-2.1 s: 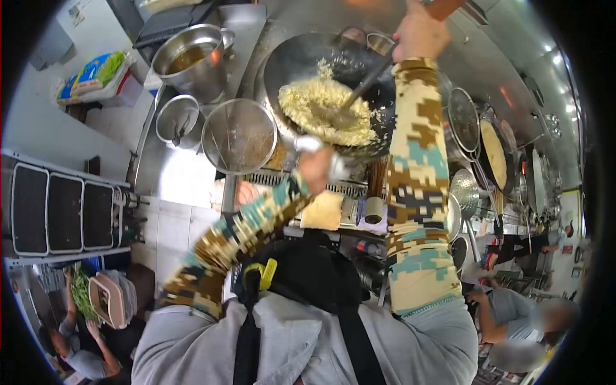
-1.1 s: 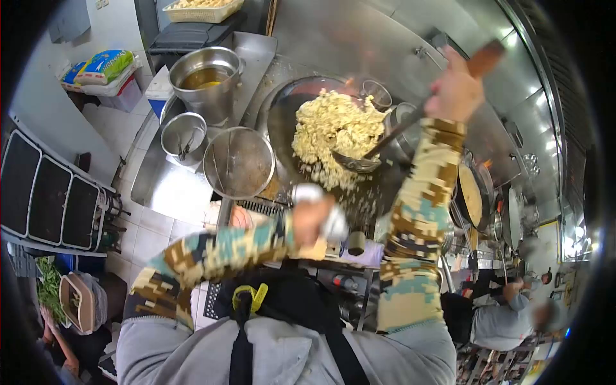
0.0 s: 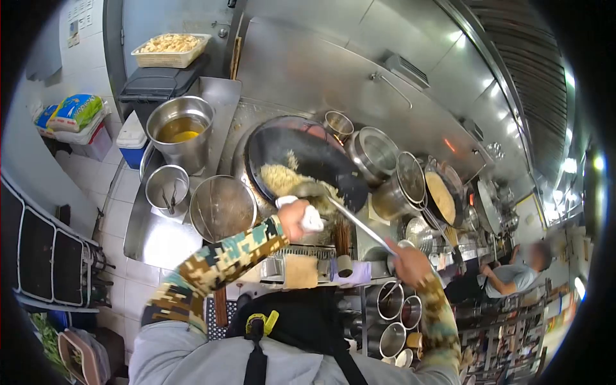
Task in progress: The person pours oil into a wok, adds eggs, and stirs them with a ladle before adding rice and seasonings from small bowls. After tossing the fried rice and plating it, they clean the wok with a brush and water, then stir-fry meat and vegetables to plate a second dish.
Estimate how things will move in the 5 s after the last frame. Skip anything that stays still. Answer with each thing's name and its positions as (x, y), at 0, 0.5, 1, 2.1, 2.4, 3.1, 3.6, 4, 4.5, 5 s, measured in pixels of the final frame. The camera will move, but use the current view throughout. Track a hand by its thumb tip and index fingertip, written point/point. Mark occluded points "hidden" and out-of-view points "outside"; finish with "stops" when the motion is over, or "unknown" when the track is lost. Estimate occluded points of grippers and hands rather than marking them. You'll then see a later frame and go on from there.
black wok: (306, 169) (306, 172) (313, 171) (334, 211) (334, 255) outside outside outside outside hidden
long metal ladle with wooden handle: (354, 220) (368, 217) (350, 207) (331, 277) (331, 327) hidden hidden hidden hidden hidden
white cloth: (303, 214) (298, 226) (293, 233) (273, 253) (257, 274) outside outside outside outside outside
left hand: (311, 208)/(316, 207) (304, 214)/(310, 215) (292, 225)/(297, 225) (285, 248)/(290, 251) (270, 270)/(270, 271) outside outside outside outside outside
right hand: (397, 260)/(387, 238) (402, 255)/(399, 234) (361, 252)/(361, 228) (325, 283)/(321, 284) (315, 332)/(309, 337) unknown

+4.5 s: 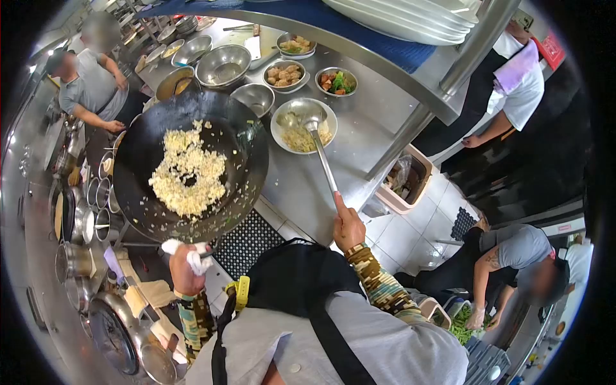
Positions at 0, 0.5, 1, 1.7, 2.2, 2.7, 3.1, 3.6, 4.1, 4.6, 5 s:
black wok: (192, 167) (196, 140) (185, 136) (186, 138) (188, 137) (185, 141) (180, 140) (180, 135) (177, 140) (169, 143) (165, 143)
long metal ladle with wooden handle: (324, 164) (279, 138) (253, 124) (262, 133) (283, 151) (299, 157) (341, 186) (293, 180) (276, 152) (288, 146) (298, 171)
white cloth: (191, 255) (188, 226) (169, 227) (176, 225) (171, 229) (173, 229) (178, 216) (171, 224) (173, 225) (168, 226) (171, 218)
left hand: (188, 245)/(193, 249) (192, 216)/(198, 214) (183, 217)/(186, 216) (184, 213)/(188, 211) (182, 214)/(185, 213) (179, 209)/(183, 212) (183, 195)/(186, 196) (178, 207)/(180, 208) (179, 207)/(183, 209) (176, 209)/(180, 209) (181, 202)/(182, 203)
right hand: (338, 219)/(339, 194) (310, 196)/(305, 173) (302, 161)/(285, 141) (308, 172)/(295, 154) (334, 190)/(318, 173) (337, 204)/(328, 185) (365, 243)/(363, 225) (340, 226)/(328, 211) (310, 212)/(306, 191) (325, 198)/(317, 177) (338, 223)/(330, 203)

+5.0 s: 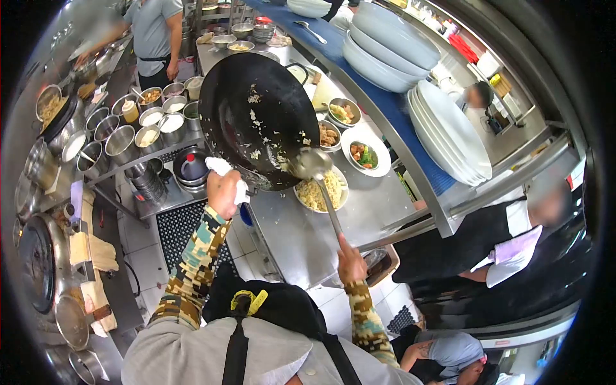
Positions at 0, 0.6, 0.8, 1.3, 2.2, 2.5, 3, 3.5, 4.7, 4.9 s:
black wok: (258, 121) (252, 124) (249, 125) (229, 137) (30, 258) stops
long metal ladle with wooden handle: (327, 202) (339, 205) (333, 172) (338, 215) (20, 181) hidden (11, 215) (13, 171) hidden hidden
white cloth: (232, 180) (226, 185) (227, 188) (193, 197) (42, 275) (38, 261) (74, 295) (79, 287) stops
left hand: (236, 174)/(238, 175) (230, 178)/(233, 176) (231, 180)/(233, 177) (197, 186)/(198, 188) (36, 268)/(36, 266) (32, 255)/(33, 254) (70, 279)/(72, 290) (45, 255)/(35, 262) (34, 238)/(28, 239) (56, 198)/(52, 201)
right hand: (340, 253)/(342, 234) (359, 254)/(358, 238) (349, 223)/(348, 205) (348, 267)/(351, 250) (42, 190)/(37, 179) unknown

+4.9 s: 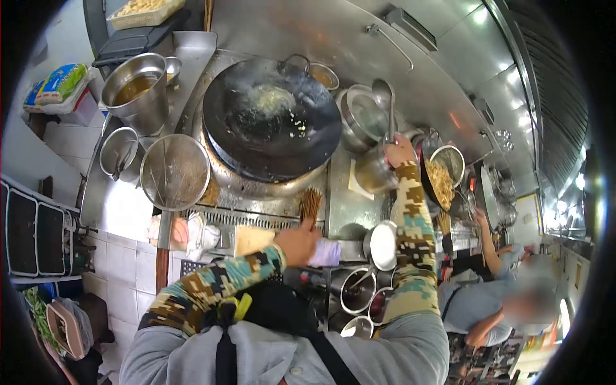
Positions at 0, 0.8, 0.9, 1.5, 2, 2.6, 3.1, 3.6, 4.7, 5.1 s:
long metal ladle with wooden handle: (391, 123) (348, 159) (327, 169) (334, 167) (334, 164) (337, 163) (338, 154) (328, 160) (330, 172) (154, 78)
bamboo wok brush: (309, 214) (269, 124) (288, 120) (271, 124) (266, 127) (257, 107) (257, 100) (277, 108) (274, 122) (261, 128)
left hand: (311, 254)/(314, 236) (254, 174)/(262, 142) (268, 164)/(283, 140) (269, 141)/(275, 129) (262, 138)/(267, 129) (253, 118)/(261, 109) (248, 121)/(251, 114) (258, 120)/(259, 110) (261, 128)/(260, 123) (240, 167)/(239, 151)
right hand: (388, 147)/(387, 145) (365, 181)/(354, 181) (343, 192)/(337, 193) (347, 204)/(339, 194) (356, 197)/(348, 188) (367, 198)/(364, 181) (377, 186)/(372, 175) (368, 217)/(369, 206) (347, 235)/(354, 232) (148, 119)/(165, 84)

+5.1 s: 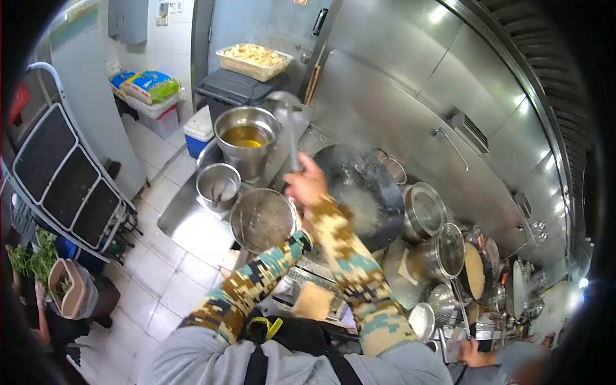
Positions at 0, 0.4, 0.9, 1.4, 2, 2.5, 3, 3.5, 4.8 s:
long metal ladle with wooden handle: (292, 144) (228, 129) stops
white cloth: (279, 281) (279, 281) (279, 281) (277, 274) (318, 247) (323, 231) (317, 222) (310, 216) (335, 190)
bamboo wok brush: (346, 206) (331, 208) (357, 221) (348, 180) (362, 180) (333, 188) (375, 206) (399, 184) (414, 256)
left hand: (337, 235)/(337, 223) (338, 238)/(339, 221) (304, 282)/(303, 263) (273, 286)/(268, 261) (321, 232)/(327, 241) (338, 235)/(331, 240) (327, 227)/(321, 230) (320, 220)/(318, 223) (343, 207)/(332, 197)
right hand: (286, 177)/(299, 154) (336, 203)/(348, 193) (381, 224)/(379, 221) (352, 195)/(355, 192) (360, 196)/(365, 192) (345, 203)/(352, 197) (392, 221)/(391, 210) (406, 205)/(413, 193) (415, 267)/(417, 261)

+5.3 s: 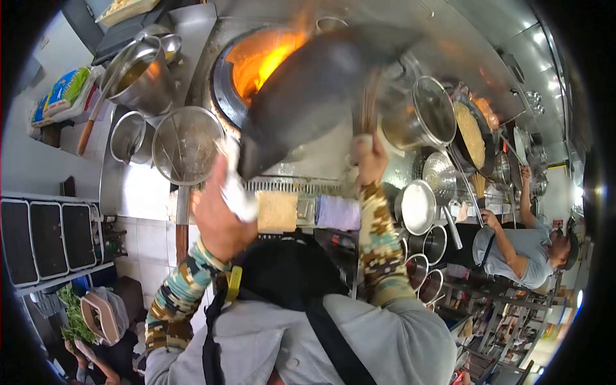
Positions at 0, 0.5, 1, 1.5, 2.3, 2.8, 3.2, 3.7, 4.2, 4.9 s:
black wok: (318, 91) (273, 72) (279, 70) (280, 71) (280, 71) (280, 71) (280, 71) (280, 71) hidden hidden
white cloth: (237, 183) (241, 130) (245, 132) (210, 171) (212, 203) (212, 203) (212, 203) hidden hidden hidden
bamboo wok brush: (365, 117) outside (237, 80) (334, 31) (343, 67) (360, 22) (392, 58) (401, 180) (401, 180) hidden
left hand: (243, 193)/(223, 151) (248, 122)/(243, 122) (255, 125)/(248, 124) (221, 173)/(223, 163) (274, 159)/(278, 127) (281, 160)/(285, 127) (298, 222)/(298, 214) (303, 240)/(306, 228) (305, 189)/(317, 172) outside
right hand: (361, 139)/(372, 128) (332, 17)/(341, 11) (290, 70)/(292, 63) (332, 49)/(338, 42) (350, 74)/(345, 59) (337, 75)/(339, 61) (388, 88)/(399, 70) (357, 237)/(370, 224) outside outside

